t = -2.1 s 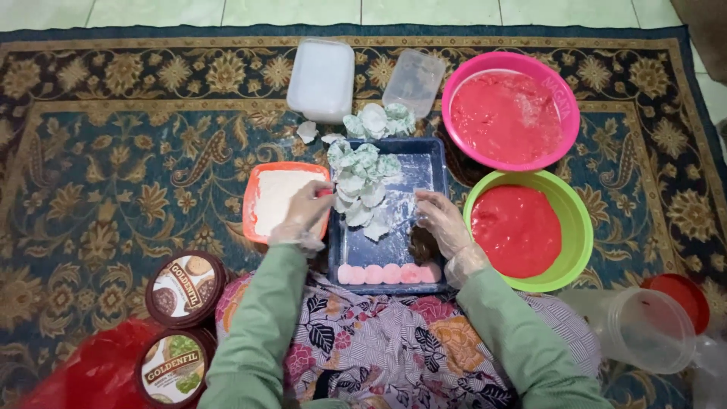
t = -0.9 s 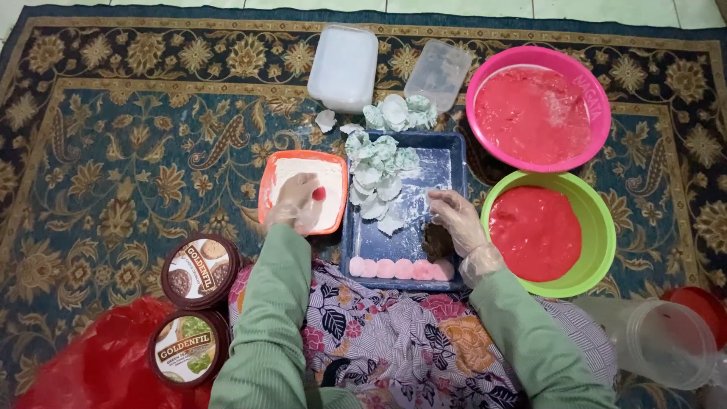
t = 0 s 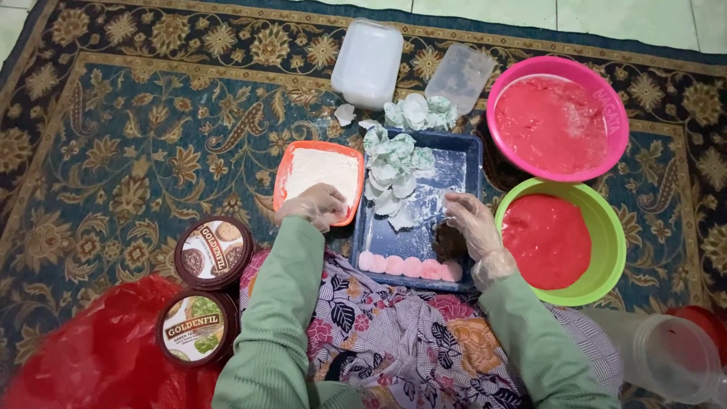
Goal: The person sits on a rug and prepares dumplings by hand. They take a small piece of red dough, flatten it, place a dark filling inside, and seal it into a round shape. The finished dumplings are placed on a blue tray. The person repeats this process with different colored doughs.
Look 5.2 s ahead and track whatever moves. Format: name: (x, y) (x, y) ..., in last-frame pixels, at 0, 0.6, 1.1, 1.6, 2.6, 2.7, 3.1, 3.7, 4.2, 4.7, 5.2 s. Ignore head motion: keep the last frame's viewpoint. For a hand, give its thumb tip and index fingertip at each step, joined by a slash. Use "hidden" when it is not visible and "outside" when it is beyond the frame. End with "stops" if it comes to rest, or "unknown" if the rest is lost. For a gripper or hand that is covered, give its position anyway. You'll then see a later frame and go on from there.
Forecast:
red dough ball: (342, 209) (336, 208) (330, 208) (339, 203) (334, 196) (335, 194) (337, 186) (340, 174) (346, 169) (448, 155) hidden
left hand: (342, 211)/(344, 203) (315, 195)/(317, 184) (329, 217)/(329, 215) (345, 205)/(340, 204) (335, 198)/(340, 207) (331, 201)/(336, 204) (332, 216)/(325, 203) (337, 168)/(336, 172) (340, 163)/(342, 167) (336, 158)/(334, 159) (334, 166)/(327, 156)
right hand: (447, 203)/(448, 195) (447, 201)/(447, 193) (446, 204)/(448, 193) (447, 204)/(447, 194) (445, 203)/(447, 192) (445, 203)/(447, 192) (445, 203)/(447, 192) (398, 204)/(399, 185) (340, 175)/(346, 161) (447, 151)/(453, 149) (458, 148)/(465, 150)

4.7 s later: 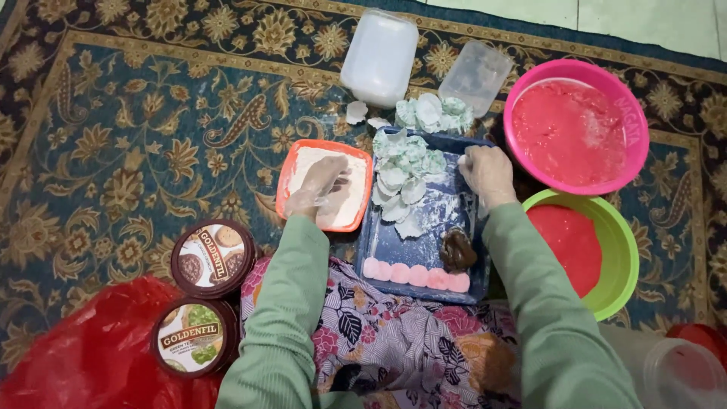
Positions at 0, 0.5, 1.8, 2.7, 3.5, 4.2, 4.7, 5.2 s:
red dough ball: (463, 162) hidden (483, 164) stops
red dough ball: hidden hidden hidden hidden (489, 212) (455, 222) (463, 232) (460, 223)
left hand: (348, 162)/(344, 163) (345, 171)/(337, 158) (534, 302)/(521, 288) (527, 304)/(516, 282) (504, 219)/(497, 213) (462, 234)/(456, 221) (469, 232)/(464, 222) (468, 224)/(459, 218)
right hand: (463, 160)/(469, 157) (475, 156)/(482, 159) (521, 249)/(514, 232) (526, 251)/(530, 241) (497, 213)/(501, 209) (453, 227)/(463, 222) (470, 225)/(489, 199) (452, 228)/(461, 222)

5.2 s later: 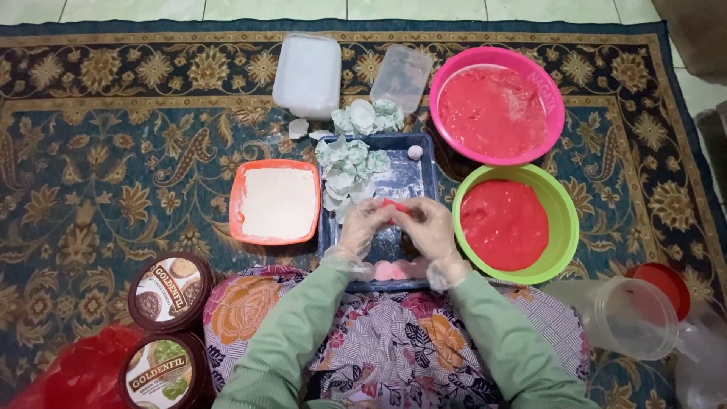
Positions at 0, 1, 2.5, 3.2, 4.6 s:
red dough ball: (394, 207) (398, 207) (386, 211) (375, 196) (396, 208)
left hand: (400, 206)/(394, 203) (401, 207)/(400, 204) (385, 223)/(387, 204) (378, 208)/(376, 188) (397, 211)/(396, 193)
right hand: (387, 213)/(395, 206) (396, 206)/(402, 195) (390, 222)/(401, 233) (399, 216)/(399, 212) (401, 214)/(394, 198)

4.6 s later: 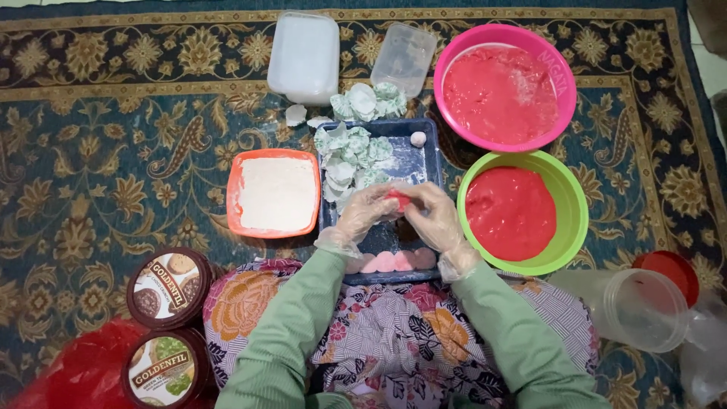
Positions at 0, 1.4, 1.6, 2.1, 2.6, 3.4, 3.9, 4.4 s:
red dough ball: (398, 200) (392, 208) (393, 207) (394, 204) (392, 207) (396, 197) (340, 188) (298, 181)
left hand: (399, 204)/(397, 184) (401, 193)/(386, 187) (385, 184)/(389, 187) (399, 194)/(394, 196) (391, 186)/(389, 187) (392, 189)/(402, 176) (409, 201)/(408, 197) (313, 193)/(304, 187)
right hand: (403, 207)/(395, 190) (390, 213)/(389, 199) (396, 203)/(396, 199) (393, 204)/(399, 194) (396, 204)/(396, 199) (400, 203)/(404, 192) (401, 204)/(393, 197) (403, 200)/(408, 177)

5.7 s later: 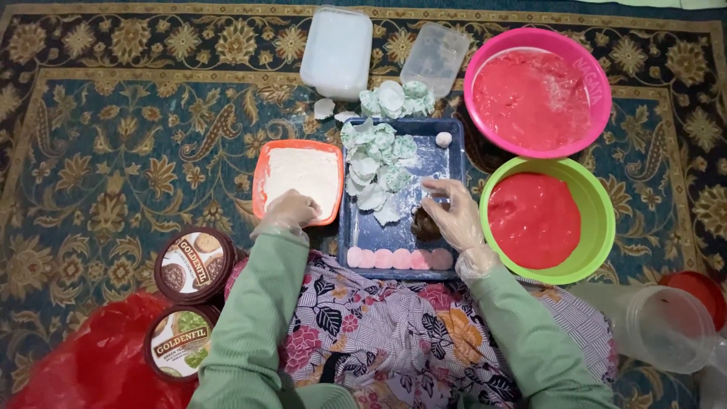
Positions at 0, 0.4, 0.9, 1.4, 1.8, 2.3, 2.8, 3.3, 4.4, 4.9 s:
red dough ball: (315, 209) (321, 208) (300, 189) (317, 201) (315, 204) (314, 209) (309, 195) (305, 182) (425, 141) (427, 138)
left hand: (314, 217)/(319, 212) (316, 211)/(317, 199) (302, 190)/(299, 186) (309, 199)/(315, 199) (326, 202)/(327, 193) (301, 207)/(309, 217) (310, 204)/(307, 195) (304, 181)/(303, 171) (427, 140)/(424, 134) (432, 140)/(433, 140)
right hand: (421, 199)/(424, 183) (421, 199)/(423, 185) (422, 200)/(423, 185) (422, 199)/(423, 184) (421, 199)/(422, 184) (422, 198)/(422, 184) (423, 199)/(424, 185) (422, 200)/(421, 184) (489, 164)/(491, 148) (462, 180)/(456, 167)

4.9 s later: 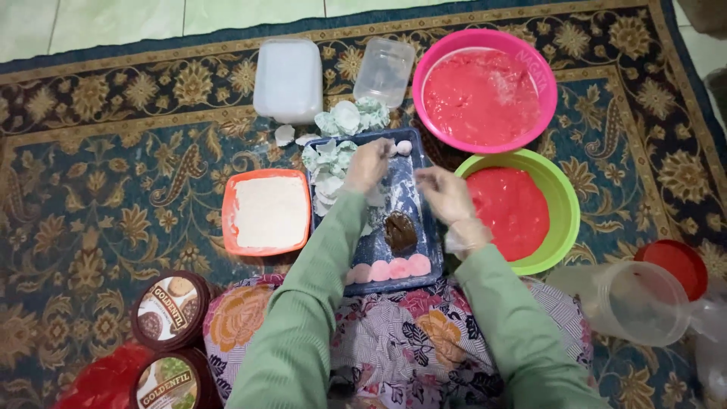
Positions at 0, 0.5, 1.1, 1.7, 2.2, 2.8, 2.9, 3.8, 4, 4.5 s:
round red-orange lid: (672, 269) (672, 269) (672, 269) (672, 269) (678, 268) (685, 261) (699, 250) (656, 298) (650, 289) (638, 302)
left hand: (389, 152)/(392, 152) (368, 153)/(363, 168) (431, 192)/(436, 185) (602, 262)/(596, 254) (652, 274)/(660, 265) (632, 266)/(631, 252) (600, 255)/(600, 242) (566, 321)/(635, 272) (644, 296)/(633, 254) (654, 305)/(630, 276)
right hand: (421, 187)/(414, 175) (400, 205)/(394, 197) (481, 229)/(473, 212) (680, 271)/(682, 258) (671, 298)/(674, 285) (676, 283)/(671, 286) (689, 274)/(690, 275) outside/(726, 288) outside/(720, 313) (723, 326)/(700, 320)

